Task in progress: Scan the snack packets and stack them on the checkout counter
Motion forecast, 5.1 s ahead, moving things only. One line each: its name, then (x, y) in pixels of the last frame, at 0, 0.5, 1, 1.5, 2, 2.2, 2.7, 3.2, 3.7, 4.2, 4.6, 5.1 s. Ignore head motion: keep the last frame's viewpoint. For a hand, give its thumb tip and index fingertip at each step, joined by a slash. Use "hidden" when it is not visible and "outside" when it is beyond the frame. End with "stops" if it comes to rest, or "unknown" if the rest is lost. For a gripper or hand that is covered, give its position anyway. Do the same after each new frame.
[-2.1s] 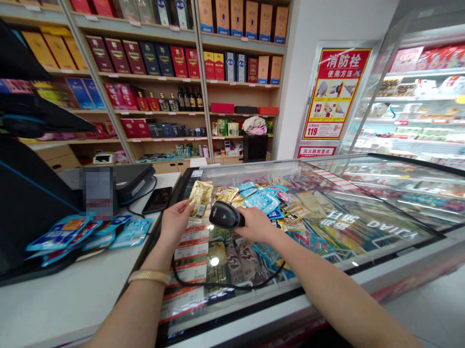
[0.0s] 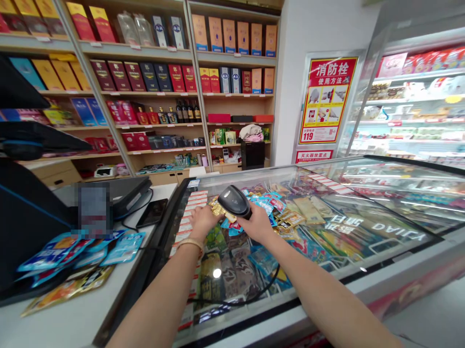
black handheld barcode scanner: (235, 202) (232, 205) (220, 231) (218, 236) (219, 236) (220, 233) (220, 232) (221, 230) (237, 201) (242, 197) (237, 200) (222, 223)
gold snack packet: (217, 207) (192, 214) (179, 228) (180, 229) (181, 229) (171, 226) (58, 290) (67, 299) (58, 303) stops
gold snack packet: hidden hidden hidden hidden hidden hidden hidden hidden hidden (232, 212) (217, 227) (192, 210)
left hand: (221, 215)/(210, 212) (193, 208)/(182, 209) (187, 212)/(179, 213) (189, 214)/(182, 214) (188, 215)/(181, 214) (178, 211)/(172, 208) (64, 308)/(89, 289) (50, 315)/(86, 279) (186, 217)/(187, 204) (237, 211)/(235, 210) (214, 228)/(211, 226) (187, 217)/(187, 213)
right hand: (236, 217)/(235, 209) (235, 222)/(234, 213) (230, 243)/(227, 236) (228, 247)/(227, 239) (228, 247)/(227, 239) (229, 245)/(227, 237) (232, 244)/(228, 236) (232, 243)/(229, 235) (239, 217)/(238, 209) (241, 211)/(241, 205) (239, 216)/(238, 209) (231, 238)/(228, 230)

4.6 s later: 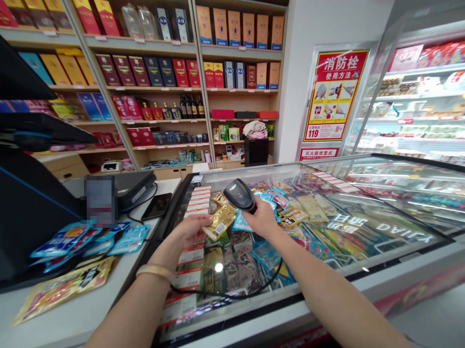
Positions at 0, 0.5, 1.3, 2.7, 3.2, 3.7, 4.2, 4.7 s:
black handheld barcode scanner: (240, 195) (225, 217) (223, 221) (228, 215) (240, 197) (238, 198) (228, 213) (226, 216)
gold snack packet: (220, 221) (195, 204) (197, 205) (44, 307) stops
blue snack packet: hidden hidden hidden hidden (240, 226) (239, 227) (193, 211) (195, 211)
left hand: (217, 222)/(214, 220) (191, 211)/(191, 206) (193, 211)/(193, 207) unknown
right hand: (242, 211)/(242, 204) (234, 233)/(231, 225) (232, 234)/(229, 226) (235, 230)/(234, 222) (243, 212)/(243, 205) (242, 214)/(241, 208) (236, 227)/(233, 219) (233, 231)/(232, 221)

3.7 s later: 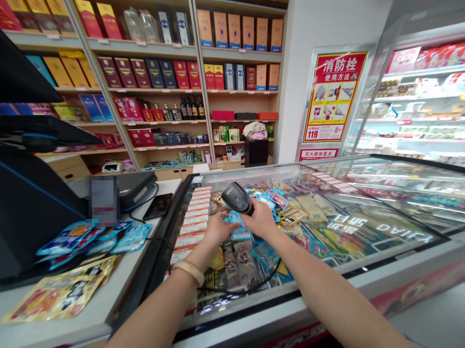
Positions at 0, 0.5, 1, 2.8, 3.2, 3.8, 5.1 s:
black handheld barcode scanner: (238, 198) (228, 212) (226, 215) (230, 215) (233, 206) (236, 201) (225, 217)
blue snack packet: (238, 226) (193, 211) (195, 210) outside outside stops
blue snack packet: hidden hidden hidden hidden (229, 223) hidden (194, 214)
left hand: (243, 224)/(232, 218) (199, 215)/(193, 213) (200, 215)/(196, 212) outside/(6, 299) unknown
right hand: (242, 213)/(241, 207) (235, 226)/(233, 218) (233, 230)/(232, 221) (238, 228)/(235, 222) (239, 222)/(236, 214) (240, 216)/(237, 209) (233, 231)/(231, 221)

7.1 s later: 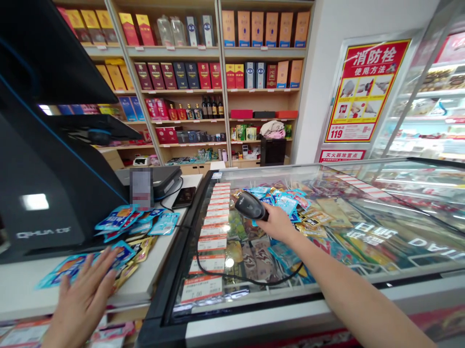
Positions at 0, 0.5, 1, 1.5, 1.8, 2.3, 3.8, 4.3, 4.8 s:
black handheld barcode scanner: (251, 206) (259, 194) (259, 194) (257, 196) (257, 197) (246, 211) (250, 207) (250, 208) (254, 201)
blue and red snack packet: hidden (255, 215) (260, 219) (247, 228) (226, 205) (219, 202) hidden hidden (108, 249)
left hand: (109, 274)/(119, 248) (228, 215)/(227, 208) (261, 224)/(258, 213) (245, 233)/(252, 228) (228, 209)/(225, 210) (220, 206)/(212, 204) unknown
right hand: (257, 221)/(254, 211) (261, 210)/(261, 203) (261, 209)/(260, 203) (259, 211)/(258, 204) (259, 213)/(257, 205) (253, 226)/(251, 217) (253, 223)/(251, 212) (256, 222)/(252, 211) (258, 217)/(255, 208)

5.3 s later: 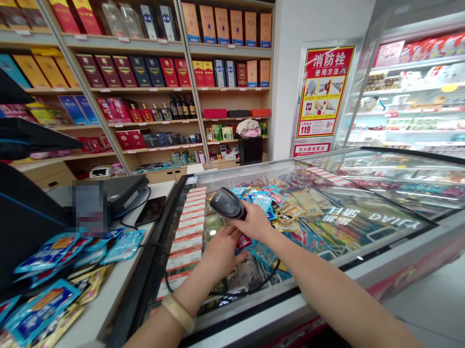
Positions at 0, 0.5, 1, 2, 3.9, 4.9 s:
black handheld barcode scanner: (228, 204) (228, 205) (223, 216) (220, 219) (227, 207) (237, 192)
blue and red snack packet: (243, 241) (204, 222) (186, 215) (188, 215) (22, 308) (22, 308)
left hand: (245, 254)/(246, 235) (207, 227)/(207, 222) (189, 215)/(184, 213) (192, 216)/(186, 212) outside (231, 208)/(227, 199)
right hand: (232, 219)/(233, 213) (233, 221)/(231, 213) (230, 230)/(228, 221) (228, 234)/(226, 224) (233, 223)/(231, 214) (239, 207)/(241, 201)

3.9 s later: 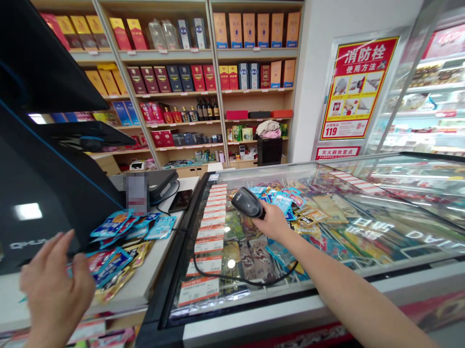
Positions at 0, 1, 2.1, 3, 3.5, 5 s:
black handheld barcode scanner: (248, 203) (258, 190) (250, 199) (237, 216) (238, 215) (258, 192)
gold snack packet: hidden (245, 197) (216, 200) (209, 198) (209, 198) (133, 257)
left hand: (86, 261)/(67, 230) (251, 205)/(246, 195) (205, 205)/(209, 200) (206, 202)/(206, 196) (205, 203)/(206, 197) (206, 222)/(206, 208)
right hand: (253, 218)/(251, 210) (259, 204)/(261, 199) (255, 213)/(255, 207) (245, 230)/(243, 223) (244, 230)/(243, 222) (258, 206)/(257, 200)

